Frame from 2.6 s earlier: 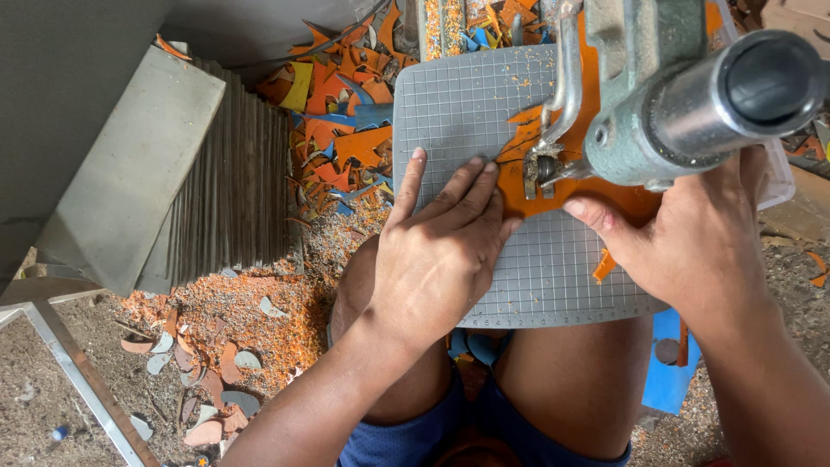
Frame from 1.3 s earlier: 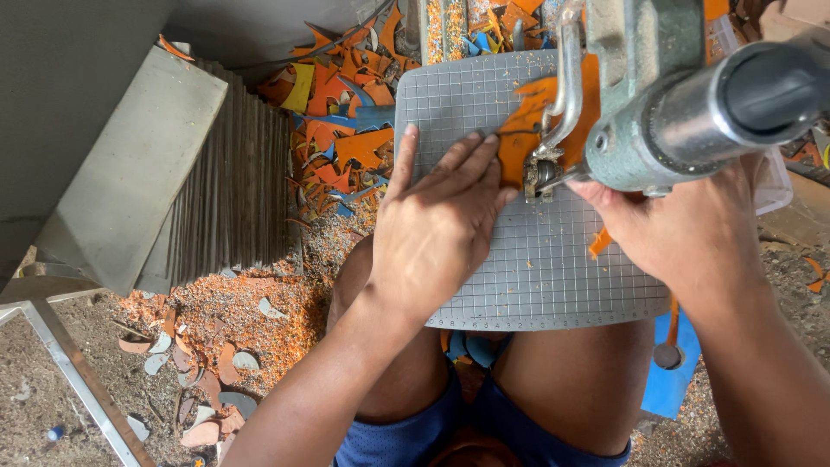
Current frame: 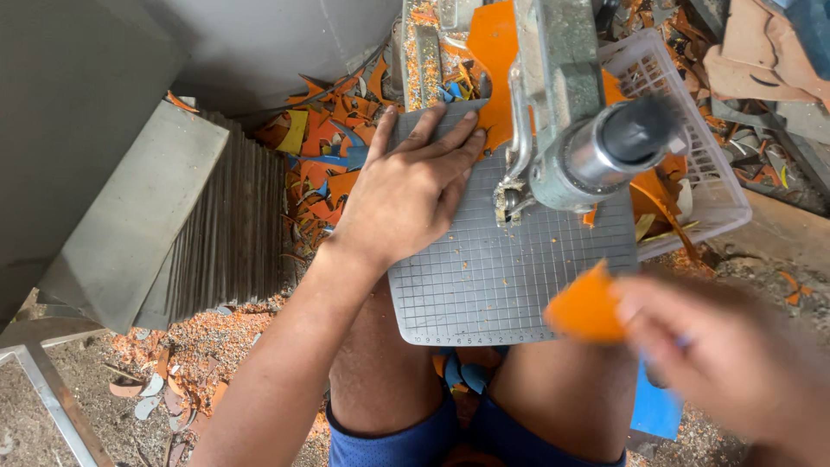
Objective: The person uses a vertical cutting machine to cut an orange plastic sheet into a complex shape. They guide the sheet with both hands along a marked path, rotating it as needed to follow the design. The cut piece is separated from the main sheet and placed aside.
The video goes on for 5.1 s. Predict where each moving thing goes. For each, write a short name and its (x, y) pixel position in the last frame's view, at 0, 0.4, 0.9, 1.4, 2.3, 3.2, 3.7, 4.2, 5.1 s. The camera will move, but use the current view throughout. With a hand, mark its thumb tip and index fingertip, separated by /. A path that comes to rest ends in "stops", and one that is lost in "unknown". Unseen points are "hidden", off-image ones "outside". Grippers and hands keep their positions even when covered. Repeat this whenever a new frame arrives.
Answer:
large orange plastic sheet: (499, 65) (602, 172) (504, 118) (440, 232) (460, 237) (465, 250) (467, 232) (468, 231) (460, 232)
small rounded orange cut piece: (586, 306) (502, 364) (502, 364) hidden hidden hidden hidden hidden hidden
left hand: (459, 174)/(478, 139) (434, 200)/(475, 171) (429, 215)/(459, 182) (511, 386)/(503, 331) (443, 379)/(444, 282) (438, 404)/(445, 322) (425, 373)/(442, 290) (428, 368)/(447, 288) (508, 374)/(483, 292)
right hand: (620, 319)/(612, 283) (628, 288)/(620, 256) (564, 253)/(589, 177) (507, 312)/(515, 273) (541, 300)/(542, 271) (547, 323)/(544, 303) (539, 302)/(540, 282) (541, 293)/(543, 275) (583, 250)/(569, 234)

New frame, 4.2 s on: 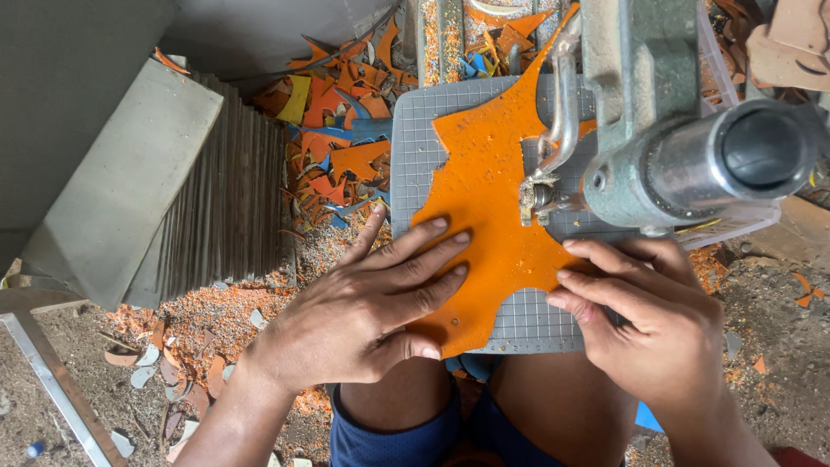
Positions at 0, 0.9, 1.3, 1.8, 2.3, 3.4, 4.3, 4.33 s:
large orange plastic sheet: (488, 218) (478, 218) (482, 221) (486, 228) (503, 239) (554, 252) (545, 246) (546, 246)
left hand: (436, 365)/(461, 280) (521, 376)/(500, 287) (549, 369)/(511, 284) (595, 348)/(542, 274) (532, 362)/(558, 311) (386, 318)/(421, 275) (432, 319)/(437, 294) (430, 318)/(437, 292)
right hand: (562, 291)/(568, 273) (611, 246)/(598, 228) (580, 290)/(586, 263) (615, 328)/(601, 293) (554, 367)/(594, 315) (609, 316)/(639, 263) (619, 274)/(647, 231) (620, 272)/(648, 229)

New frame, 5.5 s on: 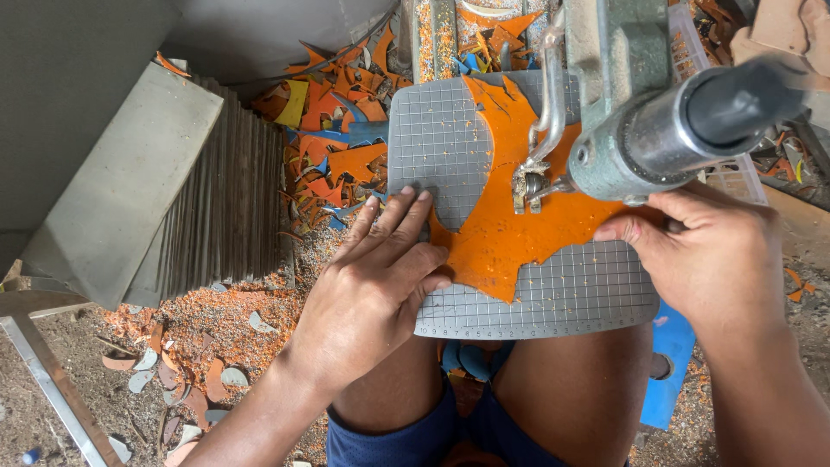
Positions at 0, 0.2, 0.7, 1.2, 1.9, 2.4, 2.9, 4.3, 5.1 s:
large orange plastic sheet: (525, 218) (520, 213) (511, 185) (507, 161) (500, 139) (495, 128) (488, 123) (477, 136) (472, 140)
left hand: (442, 282)/(437, 254) (447, 281)/(441, 248) (452, 273)/(449, 235) (460, 267)/(455, 224) (464, 256)/(461, 219) (464, 258)/(466, 226) (468, 258)/(471, 234) (429, 270)/(430, 243) (430, 251)/(420, 228)
right hand: (604, 225)/(625, 200) (612, 213)/(617, 188) (604, 184)/(617, 160) (631, 161)/(659, 143) (644, 135)/(671, 131) (633, 116)/(651, 106) (625, 94)/(637, 78) (428, 342)/(453, 304) (460, 328)/(461, 306)

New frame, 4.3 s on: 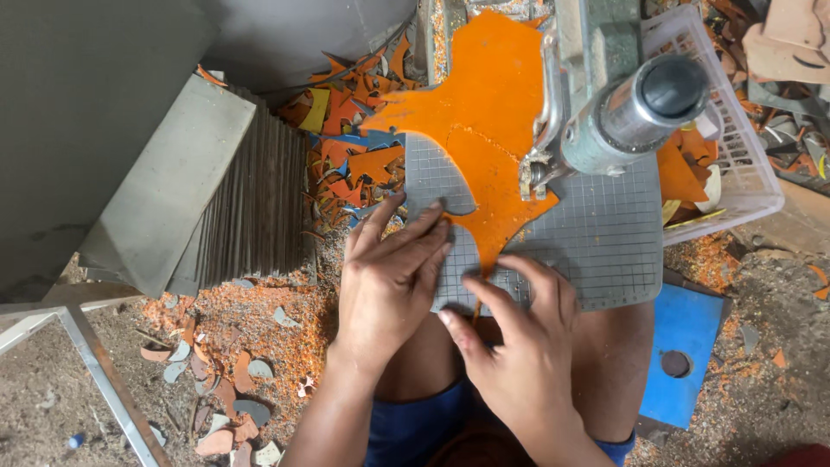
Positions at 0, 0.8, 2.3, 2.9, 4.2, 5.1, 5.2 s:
large orange plastic sheet: (490, 123) (486, 127) (437, 147) (455, 182) (452, 155) (449, 147) (450, 146)
left hand: (447, 247)/(447, 222) (447, 230)/(438, 209) (448, 235)/(433, 209) (471, 230)/(449, 171) (479, 208)/(452, 146) (481, 198)/(452, 138) (481, 196)/(451, 138)
right hand: (445, 314)/(468, 278) (475, 302)/(476, 282) (568, 270)/(554, 254) (583, 235)/(587, 223) (596, 199)/(589, 183) (601, 190)/(596, 177) (603, 190)/(597, 176)

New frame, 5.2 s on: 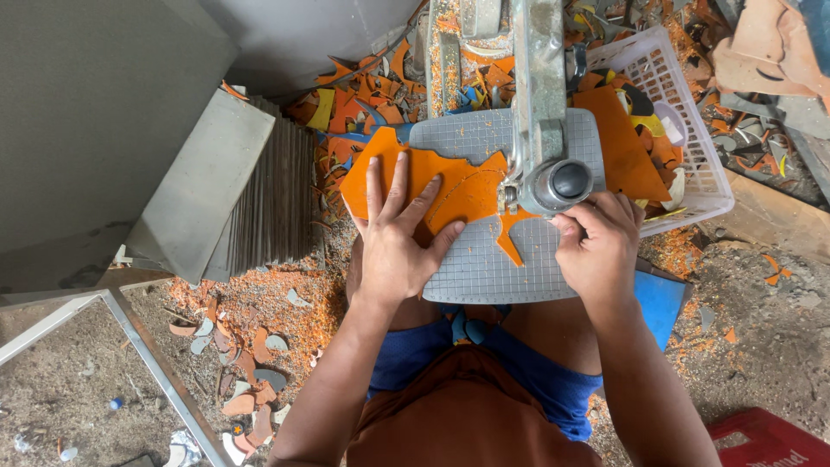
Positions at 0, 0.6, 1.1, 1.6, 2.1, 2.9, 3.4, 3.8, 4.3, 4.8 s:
large orange plastic sheet: (438, 185) (440, 185) (425, 211) (424, 221) (423, 218) (414, 225) (407, 231) (410, 250) (499, 289) (529, 247)
small rounded orange cut piece: hidden hidden hidden hidden hidden (471, 204) (494, 314) (468, 374) hidden hidden
left hand: (462, 228)/(438, 180) (465, 225)/(439, 178) (479, 248)/(478, 226) (492, 251)/(475, 214) (492, 248)/(475, 211) (367, 216)/(366, 202) (365, 228)/(345, 195) (360, 265)/(351, 229) (448, 375)/(433, 329) (459, 258)/(452, 247)
right hand: (564, 220)/(558, 211) (565, 213)/(568, 205) (576, 192)/(572, 177) (565, 175)/(570, 165) (567, 172)/(571, 171) (445, 299)/(468, 224) (484, 367)/(491, 332) (470, 359)/(476, 327) (528, 298)/(546, 272) (504, 284)/(533, 207)

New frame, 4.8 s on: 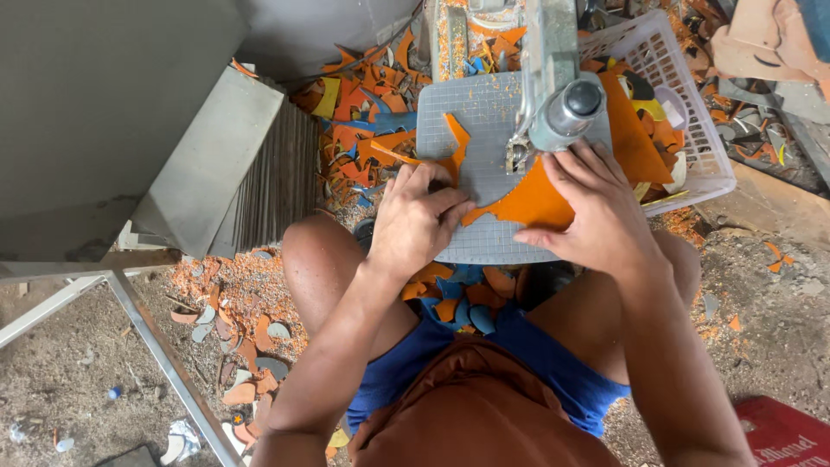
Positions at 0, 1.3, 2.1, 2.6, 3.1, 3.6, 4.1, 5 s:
large orange plastic sheet: (545, 197) (554, 162) (560, 164) (562, 171) (561, 169) (582, 150) (581, 152) (591, 168)
spiky orange plastic offcut: hidden hidden hidden hidden hidden hidden (500, 88) (511, 73)
left hand: (474, 208)/(467, 198) (494, 229)/(481, 193) (486, 205)/(473, 166) (478, 191)/(474, 157) (475, 178)/(476, 141) (471, 167)/(474, 131) (473, 161)/(476, 125) (481, 142)/(487, 83)
right hand: (518, 237)/(549, 158) (542, 179)/(554, 121) (535, 177)/(558, 132) (534, 179)/(562, 137) (547, 194)/(555, 152) (534, 193)/(547, 156) (532, 190)/(547, 156) (529, 209)/(552, 172)

